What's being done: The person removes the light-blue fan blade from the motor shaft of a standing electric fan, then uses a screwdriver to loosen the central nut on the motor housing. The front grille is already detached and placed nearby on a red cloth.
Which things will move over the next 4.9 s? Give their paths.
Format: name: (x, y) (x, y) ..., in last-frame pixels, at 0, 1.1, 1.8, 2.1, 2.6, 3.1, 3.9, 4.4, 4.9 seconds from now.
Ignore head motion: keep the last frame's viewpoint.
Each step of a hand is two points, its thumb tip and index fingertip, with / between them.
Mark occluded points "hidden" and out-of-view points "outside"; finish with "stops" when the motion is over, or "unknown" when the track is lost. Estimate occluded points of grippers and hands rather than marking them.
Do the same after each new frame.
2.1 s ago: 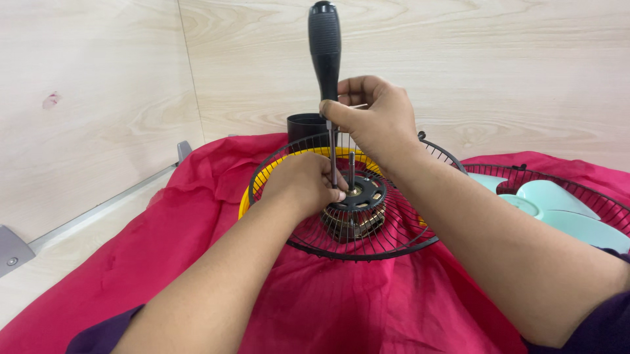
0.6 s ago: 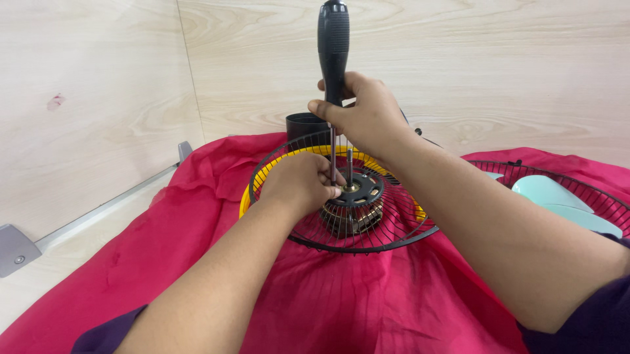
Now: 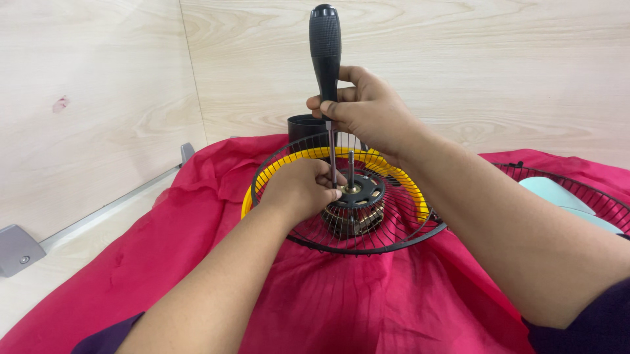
left hand: (339, 195)/(339, 188) (338, 195)/(339, 189) (339, 196)/(338, 189) (341, 189)/(342, 186) (344, 191)/(343, 187) (342, 188)/(341, 185) (337, 171)/(342, 167) (342, 173)/(340, 174) (346, 176)/(333, 174)
right hand: (322, 105)/(327, 75) (322, 104)/(324, 72) (321, 109)/(326, 83) (321, 104)/(320, 83) (319, 109)/(325, 90) (333, 106)/(338, 74) (327, 106)/(317, 91) (320, 111)/(329, 104) (330, 104)/(325, 83)

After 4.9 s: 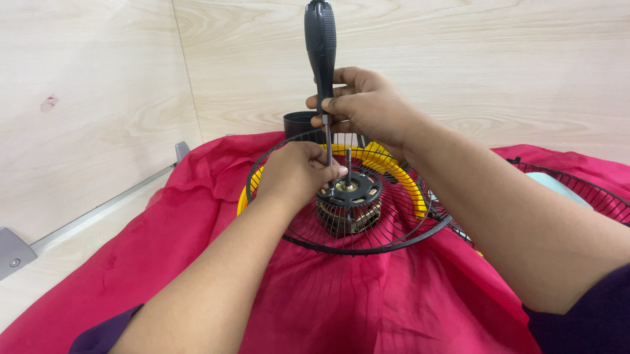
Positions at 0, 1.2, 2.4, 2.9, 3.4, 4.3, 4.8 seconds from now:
left hand: (343, 172)/(330, 170) (335, 160)/(334, 163) (335, 144)/(341, 141) (333, 148)/(335, 154) (340, 152)/(327, 158) (328, 145)/(333, 140) (332, 147)/(330, 143)
right hand: (326, 100)/(322, 78) (319, 105)/(330, 97) (325, 104)/(322, 79) (313, 112)/(323, 100) (330, 103)/(325, 83) (323, 107)/(325, 72) (316, 110)/(329, 98)

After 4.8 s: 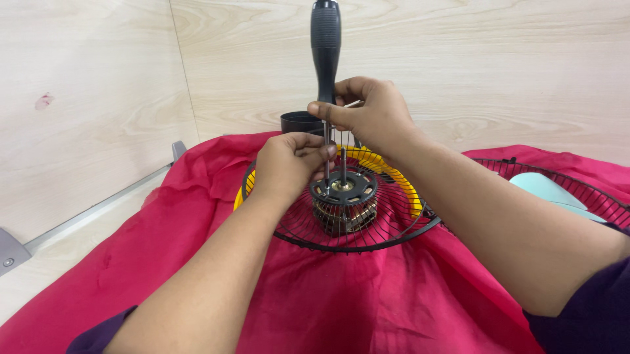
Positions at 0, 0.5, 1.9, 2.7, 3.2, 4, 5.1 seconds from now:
black-handled screwdriver: (326, 90) (314, 90) (328, 90) (323, 90) (327, 90) (381, 75) (389, 135)
left hand: (331, 148)/(329, 144) (333, 151)/(330, 148) (339, 149)/(329, 152) (330, 139)/(332, 135) (340, 145)/(331, 141) (327, 188)/(321, 184) (322, 183)/(326, 180)
right hand: (315, 111)/(328, 99) (319, 107)/(316, 82) (317, 105)/(322, 98) (324, 105)/(323, 74) (314, 112)/(319, 99) (374, 81)/(380, 66) (383, 133)/(388, 124)

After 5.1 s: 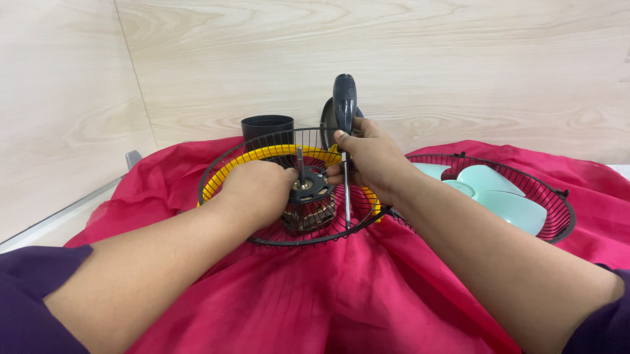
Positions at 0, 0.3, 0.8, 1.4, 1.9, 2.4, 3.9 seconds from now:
black-handled screwdriver: (345, 136) (350, 129) (338, 88) (322, 90) (325, 90) (317, 90) (335, 92)
black wire fan grille with attached motor: (303, 189) (307, 190) (324, 196) stops
left hand: (281, 186)/(286, 183) (295, 189)/(287, 189) (315, 213)/(302, 201) (312, 208)/(307, 197) (312, 207)/(311, 197) (314, 206)/(313, 199) (316, 208)/(306, 194)
right hand: (338, 134)/(344, 125) (345, 127)/(344, 118) (337, 91)/(333, 76) (323, 96)/(316, 80) (326, 96)/(319, 79) (318, 97)/(311, 80) (333, 97)/(327, 77)

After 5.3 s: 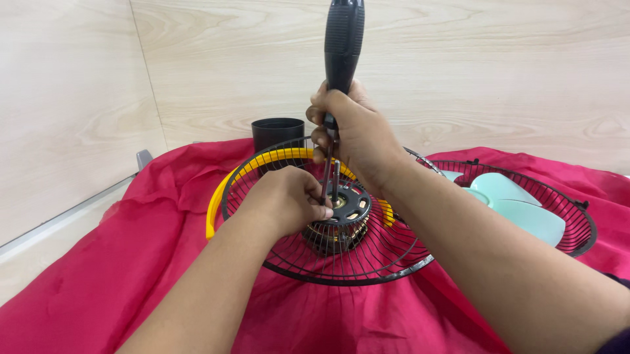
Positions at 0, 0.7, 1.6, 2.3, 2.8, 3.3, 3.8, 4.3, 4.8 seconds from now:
black-handled screwdriver: (337, 90) (326, 94) (322, 96) (296, 98) (334, 96) (320, 100) (312, 101) (323, 97) (338, 94)
left hand: (329, 218)/(318, 207) (329, 217)/(318, 207) (331, 216)/(320, 208) (332, 209)/(317, 207) (337, 213)/(312, 212) (334, 213)/(309, 216) (331, 214)/(306, 215) (329, 209)/(317, 205) (335, 207)/(332, 198)
right hand: (317, 97)/(319, 94) (299, 77)/(308, 104) (338, 59)/(307, 94) (308, 62)/(278, 95) (363, 49)/(326, 104) (304, 95)/(319, 85) (304, 104)/(322, 67) (319, 90)/(304, 80) (315, 59)/(323, 100)

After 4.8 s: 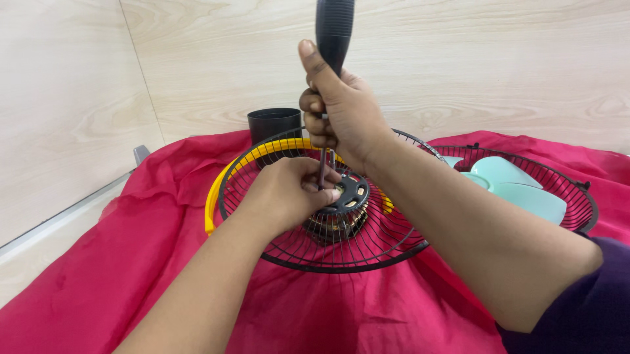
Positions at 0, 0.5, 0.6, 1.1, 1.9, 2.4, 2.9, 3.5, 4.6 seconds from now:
black-handled screwdriver: (329, 81) (336, 89) (332, 91) (317, 87) (322, 88) (316, 82) (320, 82) (305, 84) (334, 85)
left hand: (331, 197)/(328, 188) (331, 195)/(324, 188) (332, 197)/(320, 192) (332, 196)/(321, 192) (328, 194)/(320, 189) (332, 200)/(315, 195) (333, 199)/(318, 193) (329, 190)/(325, 190) (313, 204)/(320, 184)
right hand: (304, 44)/(314, 87) (311, 64)/(314, 79) (306, 65)/(313, 83) (286, 51)/(318, 97) (303, 53)/(309, 68) (285, 40)/(308, 86) (286, 39)/(303, 53) (271, 51)/(283, 76) (322, 88)/(332, 64)

